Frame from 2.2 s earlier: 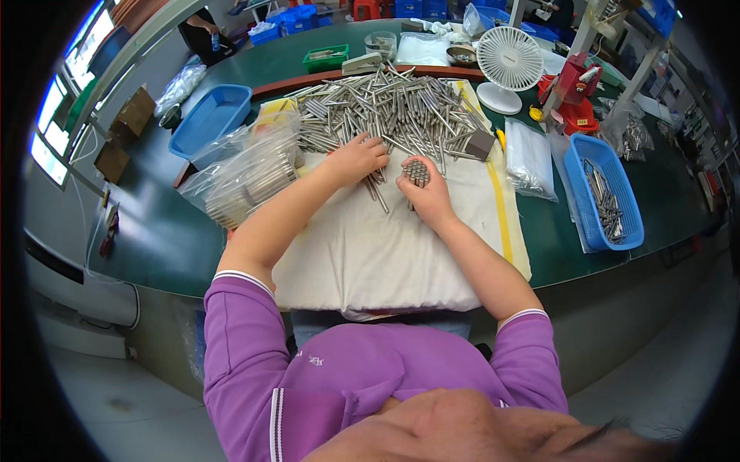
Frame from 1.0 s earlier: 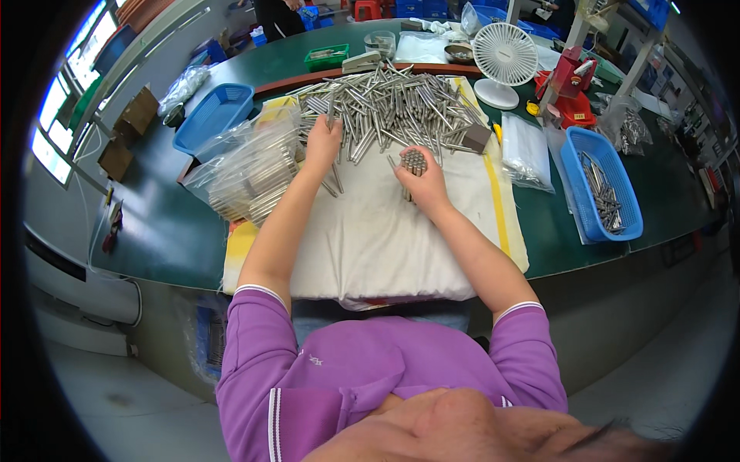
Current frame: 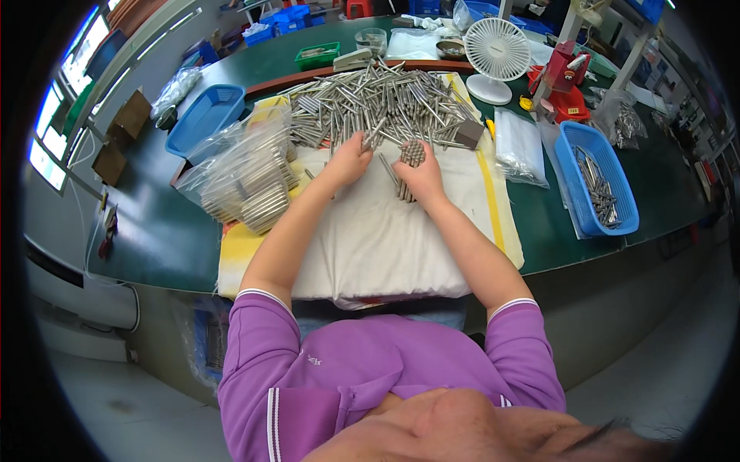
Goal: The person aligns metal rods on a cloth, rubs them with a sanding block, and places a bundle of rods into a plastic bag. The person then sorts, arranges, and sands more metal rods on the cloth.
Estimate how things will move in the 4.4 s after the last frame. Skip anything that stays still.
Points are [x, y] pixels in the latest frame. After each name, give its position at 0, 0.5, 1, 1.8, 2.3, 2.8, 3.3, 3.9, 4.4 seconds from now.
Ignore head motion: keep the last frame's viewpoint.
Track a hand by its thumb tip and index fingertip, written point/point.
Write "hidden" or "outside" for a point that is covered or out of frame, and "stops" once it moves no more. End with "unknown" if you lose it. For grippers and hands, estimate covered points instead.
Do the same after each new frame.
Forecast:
bundle of metal rods: [412, 155] [412, 161] [404, 168] [401, 174] [416, 170] [403, 173] [378, 190] [390, 199] [396, 211]
handful of metal rods: [365, 144] [382, 170] [384, 168] hidden hidden hidden hidden hidden hidden
left hand: [370, 155]/[367, 145] [371, 181]/[371, 167] [389, 180]/[390, 163] [400, 203]/[400, 162] [318, 197]/[324, 181] [369, 145]/[365, 131] [361, 170]/[364, 157] [371, 199]/[372, 173] [380, 234]/[378, 200]
right hand: [396, 163]/[406, 145] [395, 166]/[403, 148] [384, 176]/[391, 147] [376, 186]/[384, 146] [398, 165]/[411, 145] [385, 174]/[393, 147] [378, 202]/[367, 172] [380, 232]/[385, 187] [385, 266]/[389, 214]

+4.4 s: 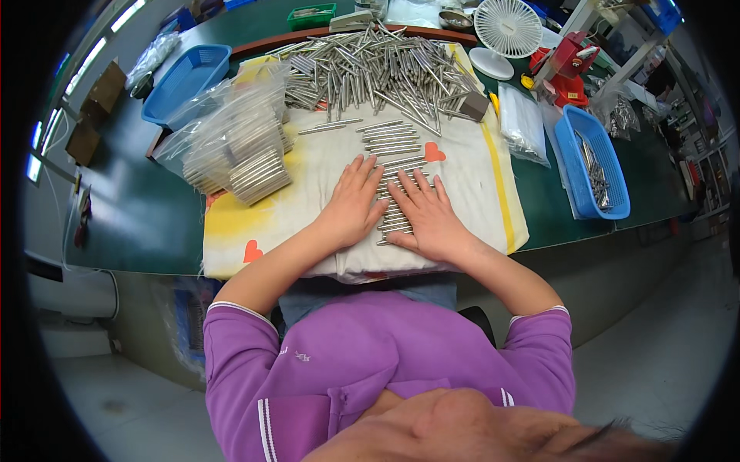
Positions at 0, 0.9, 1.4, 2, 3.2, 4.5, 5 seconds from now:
metal rod: hidden hidden hidden [393, 127] [387, 137] [391, 125] [504, 85]
left hand: [382, 205]/[382, 169] [383, 147]/[384, 122] [396, 245]/[395, 182] [388, 197]/[377, 153] [368, 139]/[369, 132] [373, 132]/[373, 125] [369, 139]/[371, 131]
right hand: [388, 238]/[393, 184] [405, 132]/[402, 111] [444, 185]/[427, 168] [443, 142]/[424, 134] [403, 142]/[406, 137] [409, 131]/[408, 126] [522, 88]/[525, 88]

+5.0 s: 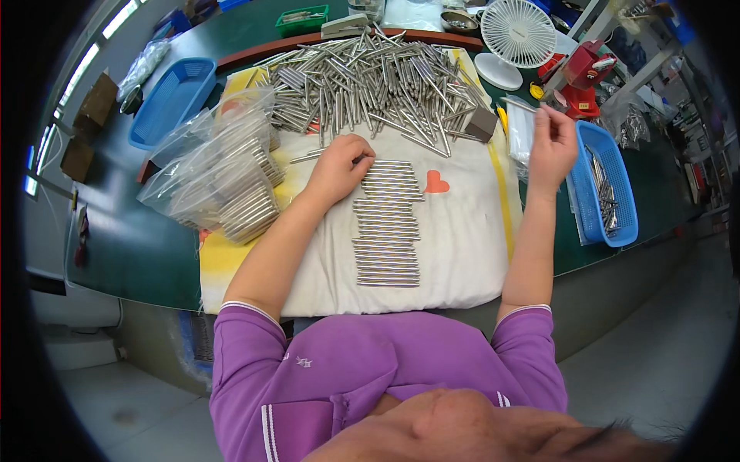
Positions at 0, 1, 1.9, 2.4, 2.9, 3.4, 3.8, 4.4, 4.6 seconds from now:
metal rod: [391, 162] [385, 152] [385, 146] stops
left hand: [367, 161]/[370, 152] [364, 165]/[369, 144] [366, 179]/[370, 165] [367, 180]/[369, 153] [366, 176]/[368, 149] [369, 181]/[375, 170] [369, 180]/[374, 162] [367, 180]/[372, 158] [367, 180]/[370, 156]
right hand: [538, 110]/[541, 109] [409, 168]/[403, 151] [415, 165]/[413, 149] [416, 168]/[412, 159] [414, 172]/[410, 157] [410, 169]/[411, 147] [418, 174]/[412, 168] [418, 171]/[413, 160] [417, 172]/[412, 161]

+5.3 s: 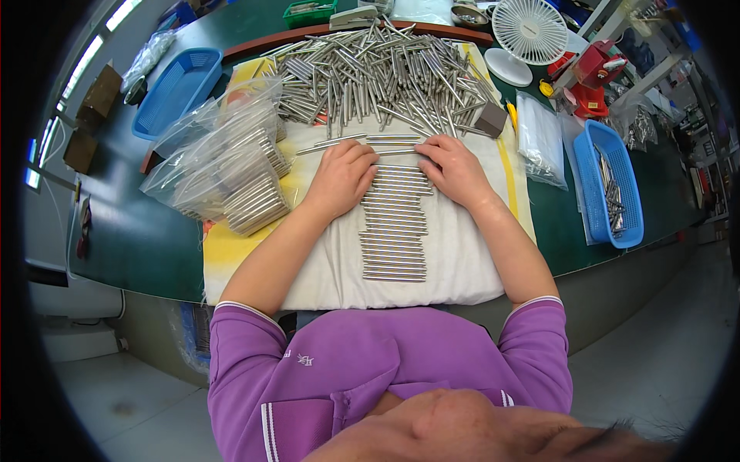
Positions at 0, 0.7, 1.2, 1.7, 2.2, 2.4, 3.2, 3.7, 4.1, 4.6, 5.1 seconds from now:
left hand: [371, 171]/[376, 157] [371, 170]/[375, 153] [371, 170]/[376, 154] [375, 174]/[378, 155] [375, 174]/[380, 156] [374, 172]/[379, 155] [374, 170]/[378, 158] [373, 171]/[378, 154] [373, 176]/[379, 165] [374, 174]/[380, 158] [371, 194]/[378, 174]
right hand: [423, 164]/[421, 151] [426, 160]/[421, 152] [419, 172]/[415, 165] [421, 171]/[415, 163] [422, 166]/[417, 155] [425, 164]/[421, 157] [425, 164]/[424, 158] [421, 173]/[421, 168] [421, 174]/[417, 168] [422, 171]/[418, 166] [426, 167]/[422, 161]

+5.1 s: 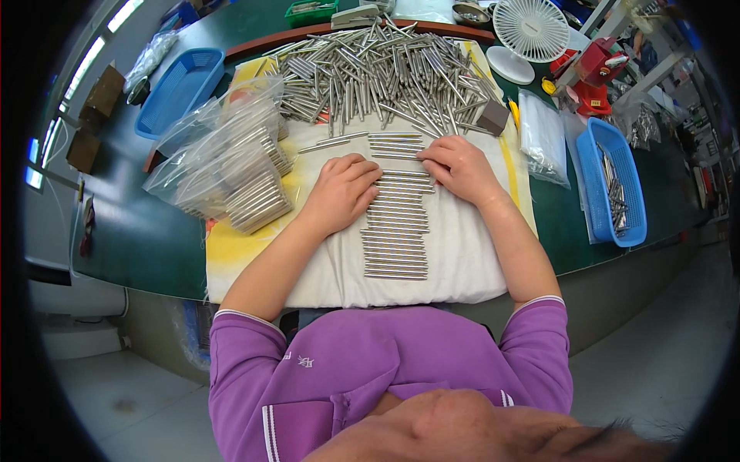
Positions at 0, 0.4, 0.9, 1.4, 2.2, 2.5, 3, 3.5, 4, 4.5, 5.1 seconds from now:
left hand: [373, 192]/[379, 172] [375, 191]/[380, 166] [374, 193]/[380, 169] [373, 196]/[383, 175] [374, 193]/[381, 176] [373, 194]/[381, 179] [369, 177]/[372, 169] [376, 168]/[376, 160] [379, 172]/[375, 169] [373, 163]/[364, 164] [371, 176]/[370, 172]
right hand: [427, 165]/[423, 159] [427, 177]/[422, 171] [427, 173]/[421, 166] [428, 170]/[423, 163] [429, 178]/[424, 174] [430, 178]/[425, 175] [428, 179]/[424, 172] [427, 177]/[424, 170] [427, 177]/[424, 171] [426, 176]/[426, 172] [430, 180]/[437, 175]

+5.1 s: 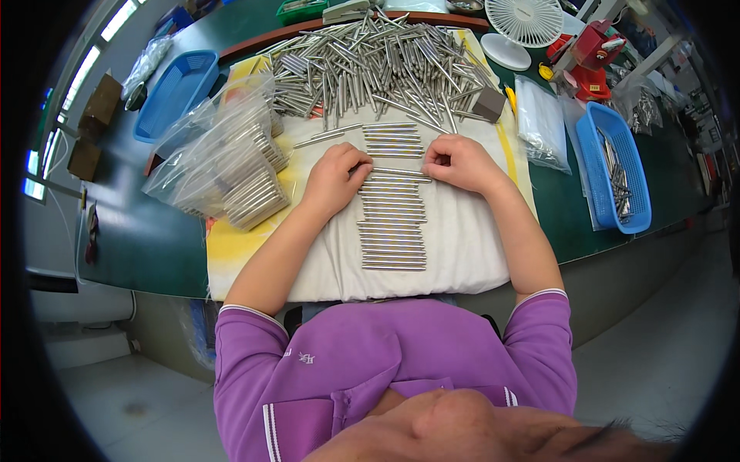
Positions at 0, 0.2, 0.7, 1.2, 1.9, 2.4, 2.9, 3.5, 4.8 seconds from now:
metal rod: [399, 171] [399, 171] [398, 168] [399, 167] [544, 92] hidden hidden hidden hidden
metal rod: hidden hidden [401, 179] [401, 179] [403, 177] [405, 174] [404, 169] [405, 165] [608, 149]
left hand: [367, 168]/[367, 164] [369, 174]/[374, 167] [369, 171]/[369, 164] [371, 169]/[377, 160] [375, 180]/[377, 175] [374, 180]/[378, 174] [372, 180]/[381, 165] [374, 182]/[381, 167] [365, 194]/[369, 187]
right hand: [427, 170]/[434, 165] [427, 170]/[433, 164] [427, 173]/[431, 166] [426, 172]/[424, 166] [559, 101]/[562, 105] [539, 99]/[541, 100] [429, 176]/[428, 167] [430, 169]/[433, 163] [623, 139]/[624, 147]

